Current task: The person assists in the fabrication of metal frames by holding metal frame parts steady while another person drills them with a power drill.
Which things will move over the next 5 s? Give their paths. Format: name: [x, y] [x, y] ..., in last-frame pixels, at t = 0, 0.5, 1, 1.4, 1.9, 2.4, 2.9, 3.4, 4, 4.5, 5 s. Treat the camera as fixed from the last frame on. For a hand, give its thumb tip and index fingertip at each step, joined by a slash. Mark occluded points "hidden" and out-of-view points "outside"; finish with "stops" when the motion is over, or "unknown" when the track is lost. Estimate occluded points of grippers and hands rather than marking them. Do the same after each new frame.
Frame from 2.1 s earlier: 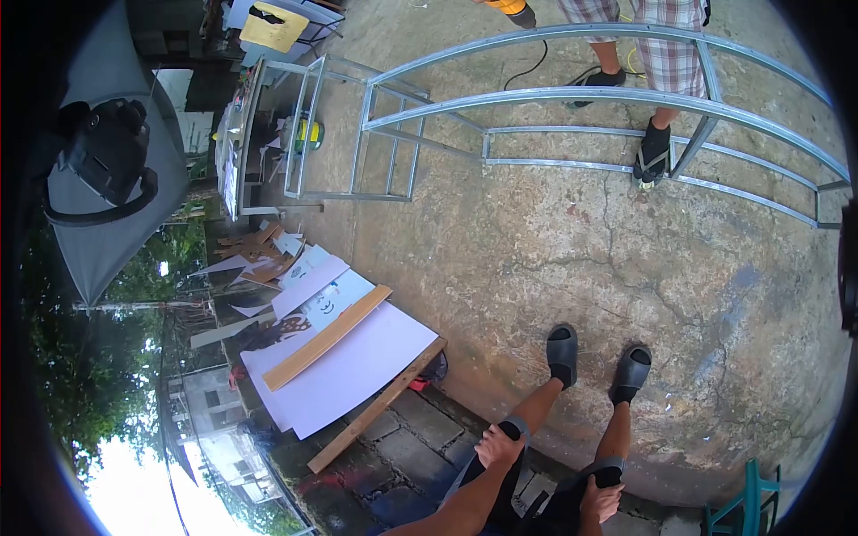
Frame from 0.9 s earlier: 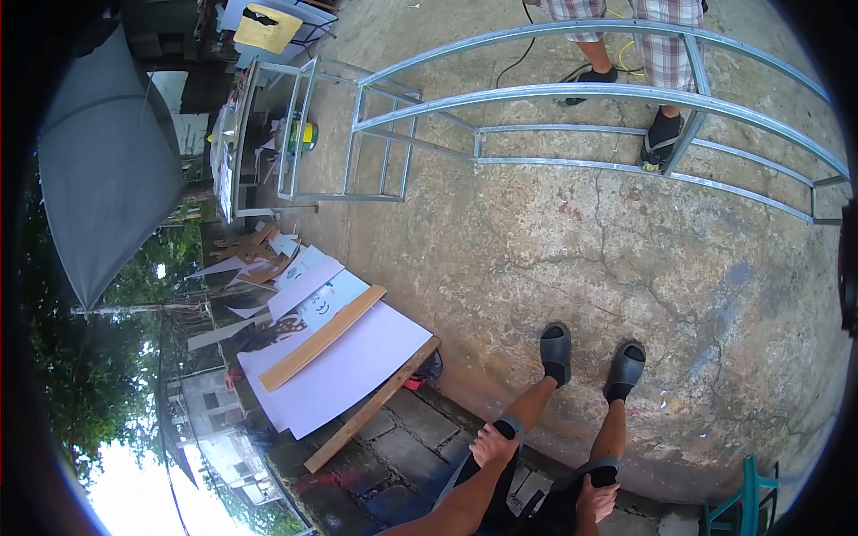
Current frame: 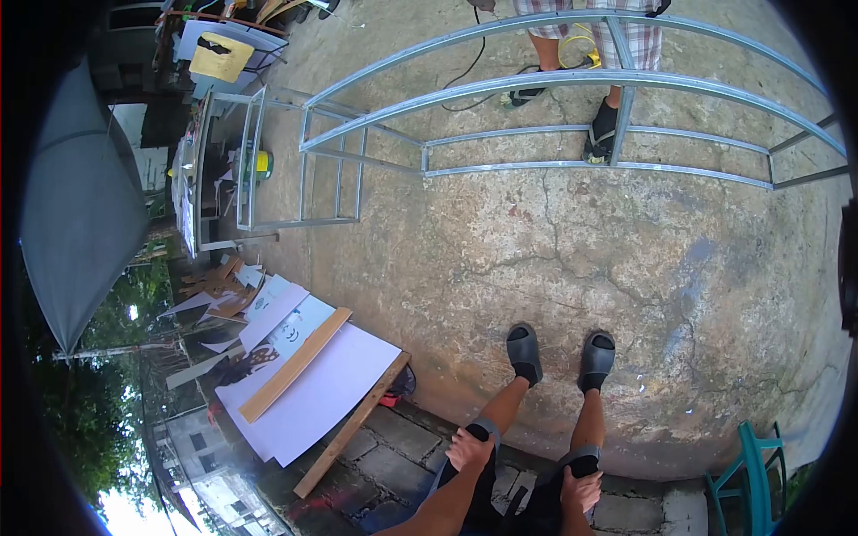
left hand: [491, 436]/[462, 435] [490, 433]/[459, 432] [488, 449]/[470, 433] [391, 480]/[411, 467] [325, 416]/[342, 411] [252, 381]/[257, 373] [247, 346]/[261, 359] [209, 306]/[208, 316] [206, 241]/[204, 250] [192, 175]/[195, 179] [185, 135]/[183, 138]
right hand: [568, 471]/[603, 473] [572, 464]/[609, 466] [514, 468]/[530, 446] [349, 486]/[364, 471] [304, 427]/[317, 422] [272, 347]/[284, 337] [281, 307]/[292, 301] [215, 255]/[226, 249] [232, 218]/[232, 223] [225, 165]/[231, 163] [204, 152]/[203, 156]

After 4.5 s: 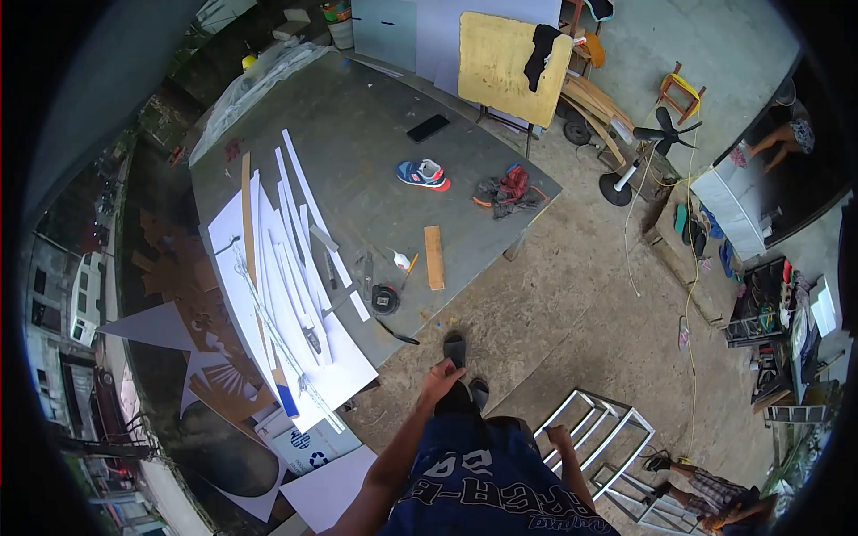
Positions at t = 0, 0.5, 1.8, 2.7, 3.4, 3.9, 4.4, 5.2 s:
left hand: [462, 370]/[453, 372] [452, 188]/[432, 174] [423, 172]/[420, 180] [445, 184]/[433, 182] [430, 277]/[418, 279] [413, 260]/[395, 261] [407, 261]/[396, 253] [419, 268]/[404, 266]
right hand: [540, 430]/[549, 435] [534, 382]/[535, 395] [521, 351]/[521, 362] [539, 346]/[541, 355] [548, 339]/[550, 346] [543, 349]/[546, 354] [541, 357]/[542, 362] [536, 357]/[533, 366]

